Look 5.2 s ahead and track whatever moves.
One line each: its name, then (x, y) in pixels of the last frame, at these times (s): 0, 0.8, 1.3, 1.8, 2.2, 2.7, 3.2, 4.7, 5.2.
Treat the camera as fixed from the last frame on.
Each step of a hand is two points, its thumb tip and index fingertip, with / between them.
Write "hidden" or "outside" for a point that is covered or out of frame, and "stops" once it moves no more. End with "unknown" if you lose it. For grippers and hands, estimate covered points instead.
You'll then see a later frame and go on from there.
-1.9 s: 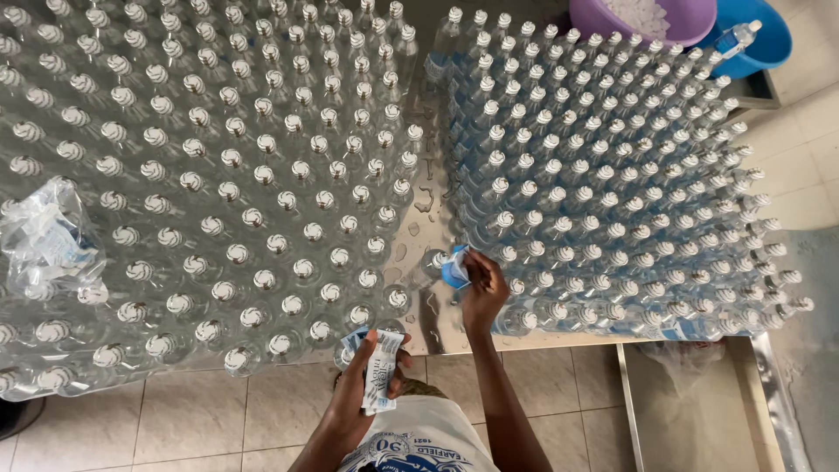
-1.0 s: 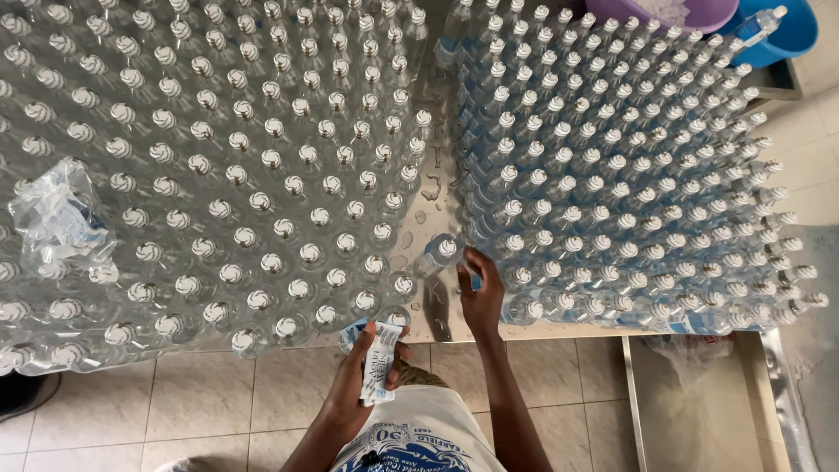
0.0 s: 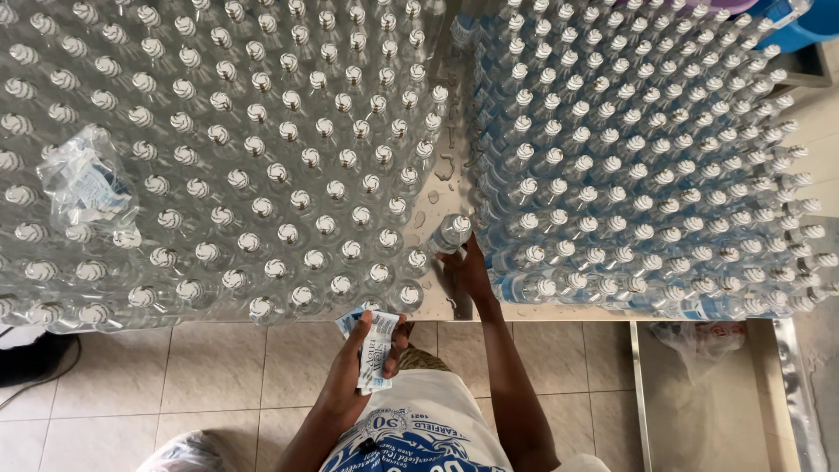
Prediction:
stack of blue and white label sleeves: (375, 350) (378, 348) (376, 334) (372, 312) (374, 300) (365, 308) (381, 340) (395, 331) (396, 328)
clear water bottle with white cap: (452, 233) (452, 232) (453, 220) (459, 64) (473, 31) (478, 14) stops
clear water bottle with white cap: (434, 2) (434, 2) (434, 2) (434, 2) (434, 2) (449, 54) (454, 227) (453, 234) (453, 234)
blue and white label sleeve: (446, 241) (445, 241) (446, 228) (454, 76) (464, 39) hidden hidden hidden hidden
blue and white label sleeve: hidden hidden hidden hidden hidden hidden hidden (459, 246) (456, 229)
left hand: (366, 315)/(407, 321) (370, 313)/(409, 320) (363, 301)/(402, 303) (355, 289)/(396, 285) (355, 280)/(393, 274) (346, 288)/(384, 282) (376, 307)/(415, 308) (390, 300)/(422, 304) (390, 295)/(425, 301)
right hand: (437, 254)/(455, 225) (435, 255)/(453, 227) (456, 229)/(454, 204) (467, 58)/(460, 33) (477, 13)/outside (456, 41)/(446, 25) (458, 235)/(462, 219) (479, 229)/(477, 219) (474, 219)/(472, 208)

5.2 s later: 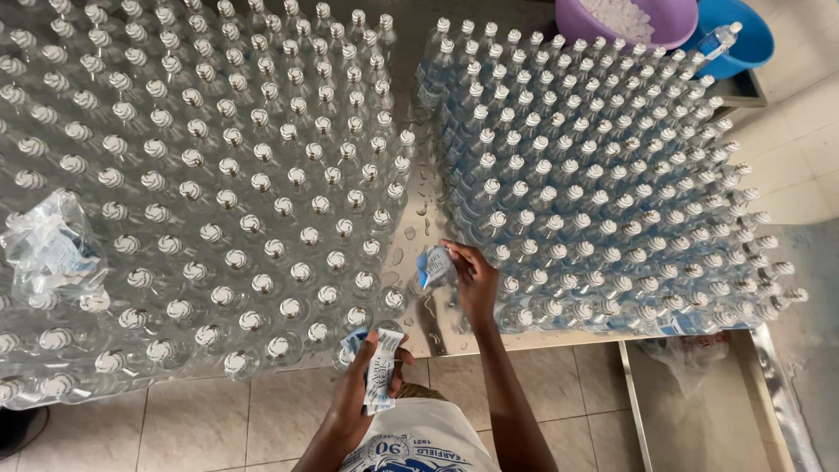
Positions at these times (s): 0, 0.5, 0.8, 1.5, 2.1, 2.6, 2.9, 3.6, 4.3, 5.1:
stack of blue and white label sleeves: (380, 370) (378, 367) (379, 377) (352, 404) (353, 401) (356, 377) (362, 358) (365, 346) (362, 392) (367, 423)
clear water bottle with white cap: (429, 267) (429, 267) (432, 275) (430, 278) (430, 276) (433, 208) (427, 117) (441, 84) stops
clear water bottle with white cap: (405, 146) (405, 146) (405, 146) (405, 146) (405, 146) (405, 146) (405, 146) (406, 147) (426, 258) (428, 264)
blue and white label sleeve: (434, 266) (434, 272) (436, 275) (426, 283) (426, 280) (429, 218) (424, 131) (431, 114) stops
left hand: (373, 336)/(408, 339) (369, 335)/(406, 340) (370, 343)/(406, 345) (343, 372)/(382, 374) (343, 370)/(379, 371) (339, 346)/(381, 341) (343, 333)/(381, 326) (346, 318)/(385, 313) (352, 359)/(394, 356) (364, 377)/(400, 377)
right hand: (452, 254)/(448, 243) (450, 289)/(461, 264) (428, 291)/(455, 250) (417, 298)/(434, 265) (426, 291)/(461, 247) (440, 206)/(431, 185) (439, 110)/(424, 96) (398, 151)/(398, 142) (433, 251)/(433, 239) (398, 373)/(393, 349)

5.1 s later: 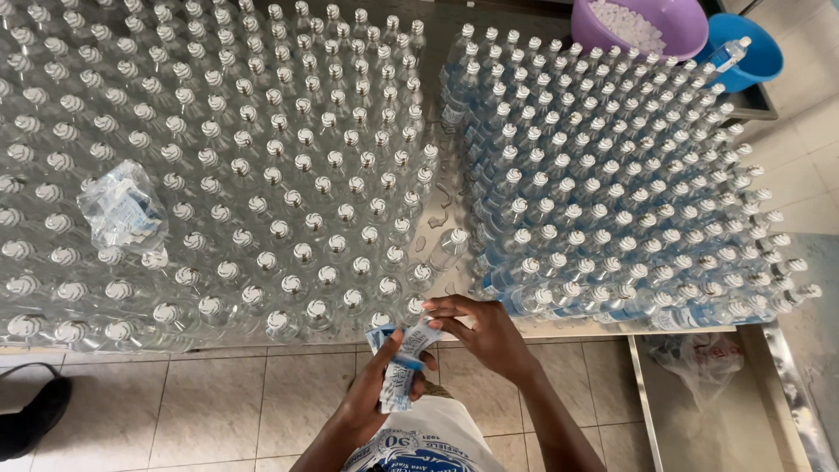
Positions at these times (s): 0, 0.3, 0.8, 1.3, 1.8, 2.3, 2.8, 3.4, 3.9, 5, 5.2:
stack of blue and white label sleeves: (399, 376) (400, 357) (408, 339) (411, 330) (406, 329) (409, 327) (409, 325) (406, 327) (405, 328) (389, 341) (387, 342)
blue and white label sleeve: (417, 341) (417, 322) (429, 302) (459, 266) (457, 231) (461, 227) (469, 223) (459, 238) (455, 240) (445, 258) (445, 257)
left hand: (397, 333)/(429, 338) (398, 322)/(422, 327) (404, 300)/(433, 309) (405, 300)/(433, 307) (397, 299)/(429, 301) (400, 297)/(432, 301) (400, 294)/(432, 298) (397, 298)/(428, 300) (398, 298)/(429, 302) (382, 310)/(416, 312) (380, 312)/(411, 319)
right hand: (431, 326)/(426, 306) (435, 309)/(422, 296) (453, 290)/(450, 278) (477, 253)/(478, 241) (477, 229)/(479, 215) (485, 226)/(489, 214) (491, 227)/(494, 207) (483, 243)/(483, 227) (454, 256)/(481, 232) (435, 270)/(465, 235) (433, 270)/(453, 240)

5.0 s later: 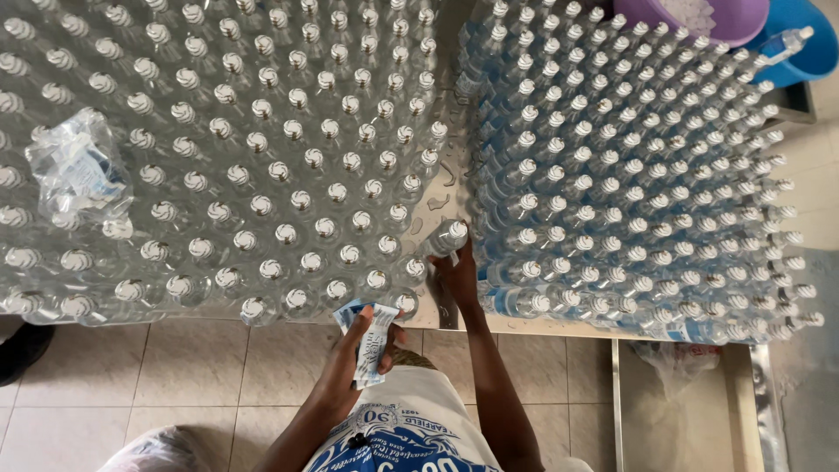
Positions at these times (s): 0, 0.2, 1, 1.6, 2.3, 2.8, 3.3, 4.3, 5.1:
stack of blue and white label sleeves: (372, 344) (369, 344) (371, 341) (373, 323) (379, 310) (382, 333) (392, 363) (390, 349) (395, 342)
clear water bottle with white cap: (448, 239) (449, 238) (452, 234) (466, 114) (486, 74) stops
clear water bottle with white cap: (435, 139) (435, 139) (435, 139) (435, 139) (438, 137) (453, 211) (447, 254) stops
blue and white label sleeve: (442, 246) (442, 246) (446, 241) (460, 125) (471, 100) stops
blue and white label sleeve: hidden hidden hidden hidden hidden hidden (403, 347) (465, 280) (450, 251)
left hand: (367, 311)/(404, 313) (364, 313)/(398, 320) (364, 309)/(401, 314) (361, 291)/(398, 291) (366, 281)/(401, 279) (375, 298)/(415, 306) (397, 322)/(427, 340) (386, 315)/(425, 319) (390, 310)/(425, 315)
right hand: (430, 258)/(466, 223) (427, 258)/(453, 226) (439, 255)/(471, 211) (479, 114)/(469, 89) (440, 153)/(426, 129) (459, 210)/(460, 200) (407, 347)/(406, 313) (479, 261)/(469, 247) (472, 250)/(468, 236)

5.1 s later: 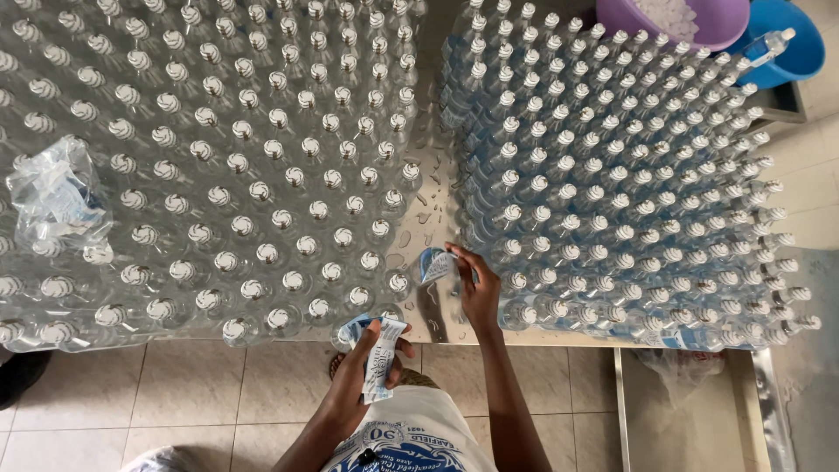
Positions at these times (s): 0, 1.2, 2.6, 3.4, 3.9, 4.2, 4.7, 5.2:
stack of blue and white label sleeves: (380, 358) (367, 369) (359, 372) (359, 370) (354, 351) (357, 334) (348, 341) (356, 339)
clear water bottle with white cap: (431, 266) (433, 265) (433, 263) (432, 261) (446, 161) (460, 125) (464, 122) (467, 119)
clear water bottle with white cap: (418, 8) (418, 8) (418, 8) (418, 8) (418, 8) (418, 8) (414, 18) (436, 137)
blue and white label sleeve: (437, 264) (439, 261) (427, 270) (426, 267) (441, 170) (454, 138) hidden hidden
left hand: (374, 325)/(411, 329) (362, 337)/(399, 336) (354, 340)/(392, 340) (353, 337)/(393, 342) (344, 318)/(383, 321) (345, 304)/(383, 305) (330, 328)/(368, 317) (342, 311)/(385, 309)
right hand: (459, 261)/(454, 248) (435, 282)/(451, 260) (415, 284)/(438, 253) (423, 274)/(426, 239) (458, 156)/(449, 134) (474, 115)/(465, 98) (410, 7)/outside (438, 108)/(437, 125)

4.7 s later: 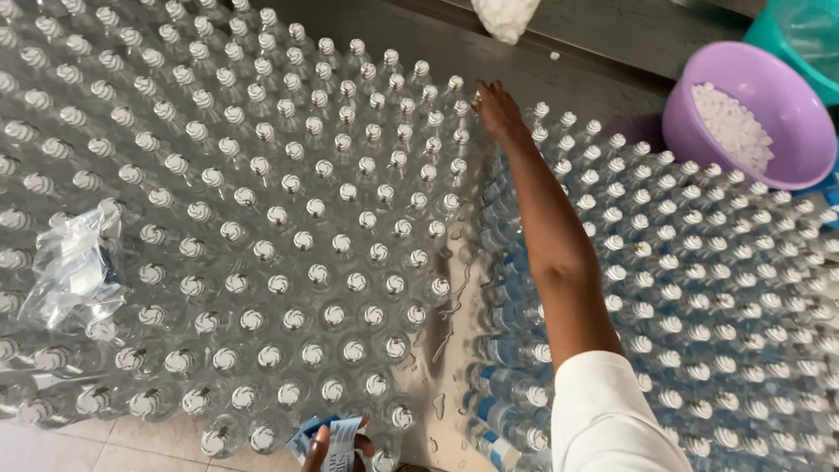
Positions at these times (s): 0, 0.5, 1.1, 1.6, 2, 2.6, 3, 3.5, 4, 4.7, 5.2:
stack of blue and white label sleeves: (340, 444) (346, 461) outside outside outside outside outside outside outside outside outside
clear water bottle with white cap: (475, 113) (475, 246) (451, 387) (451, 387) (451, 387) (451, 387) (451, 387) (450, 380) (452, 368) (455, 351) (497, 261)
blue and white label sleeve: hidden hidden hidden outside (439, 457) (455, 387) (454, 377) (447, 382) (444, 373) (447, 357) (489, 267)
left hand: (323, 426)/(366, 418) (337, 426)/(385, 427) outside outside outside (354, 468)/outside (354, 470)/outside outside outside outside (332, 446)/(375, 450)
right hand: (473, 102)/(475, 83) (483, 219)/(478, 229) (428, 447)/(434, 430) outside (470, 460)/(468, 443) (479, 387)/(481, 375) (457, 410)/(474, 384) (435, 394)/(479, 354) (427, 390)/(459, 359) (462, 352)/(453, 322) (518, 256)/(512, 226)

